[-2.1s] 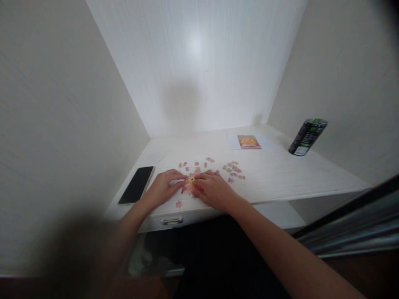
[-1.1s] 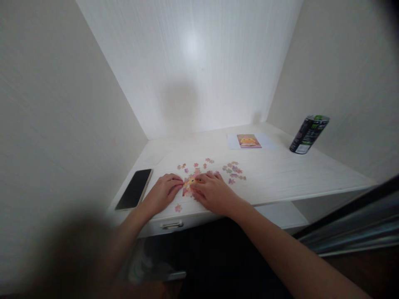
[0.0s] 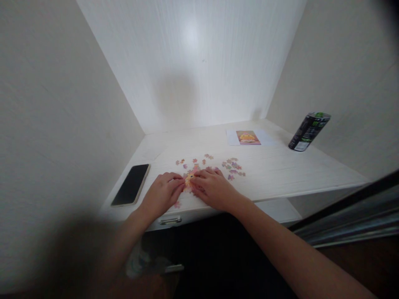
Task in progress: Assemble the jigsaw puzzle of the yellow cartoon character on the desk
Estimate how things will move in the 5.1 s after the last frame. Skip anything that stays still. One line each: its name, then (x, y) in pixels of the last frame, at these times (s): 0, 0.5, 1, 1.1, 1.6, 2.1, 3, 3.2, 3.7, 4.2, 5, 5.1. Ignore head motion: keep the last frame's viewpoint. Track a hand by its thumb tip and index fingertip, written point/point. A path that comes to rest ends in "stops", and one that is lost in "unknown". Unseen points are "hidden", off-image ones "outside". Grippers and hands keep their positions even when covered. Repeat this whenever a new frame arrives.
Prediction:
small pink-orange puzzle piece: (185, 179) (184, 179) (186, 180) (185, 180) hidden hidden (177, 183) (177, 183) (173, 186) (202, 171) (207, 179) (207, 179)
left hand: (183, 187)/(186, 184) (183, 184)/(185, 183) (185, 187)/(187, 185) (183, 188)/(187, 185) (183, 188)/(186, 185) (181, 187)/(186, 182) (174, 185)/(177, 179) (173, 184)/(177, 180) (173, 187)/(174, 189) (205, 169)/(203, 172) (198, 186)/(203, 179) (198, 186)/(202, 178)
right hand: (194, 188)/(192, 185) (194, 189)/(191, 186) (193, 189)/(190, 185) (193, 188)/(191, 185) (193, 188)/(189, 184) (191, 189)/(188, 183) (200, 181)/(195, 176) (204, 176)/(199, 171) (211, 171)/(207, 172) (207, 175)/(204, 174) (211, 180)/(207, 184) (211, 180)/(206, 184)

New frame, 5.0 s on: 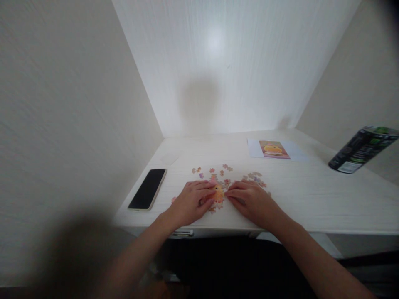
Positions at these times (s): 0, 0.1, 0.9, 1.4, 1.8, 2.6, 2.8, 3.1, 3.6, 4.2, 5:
pale pink puzzle piece: (192, 218) (192, 218) (192, 218) (192, 217) (192, 215) (216, 200) (220, 200) (220, 202) (211, 193) (202, 202) (201, 205)
left hand: (215, 201)/(220, 193) (215, 201)/(219, 192) (166, 196)/(169, 190) (194, 221)/(193, 213) (194, 218)/(190, 216) (217, 201)/(211, 198) (227, 208)/(221, 196) (222, 206)/(218, 197) (211, 202)/(211, 192) (198, 212)/(204, 207) (195, 215)/(201, 212)
right hand: (230, 196)/(224, 199) (230, 196)/(224, 199) (240, 185)/(232, 181) (248, 181)/(242, 176) (243, 185)/(237, 176) (221, 208)/(218, 205) (225, 204)/(222, 203) (225, 209)/(223, 205) (215, 197)/(214, 193) (215, 202)/(213, 201) (212, 213)/(206, 211)

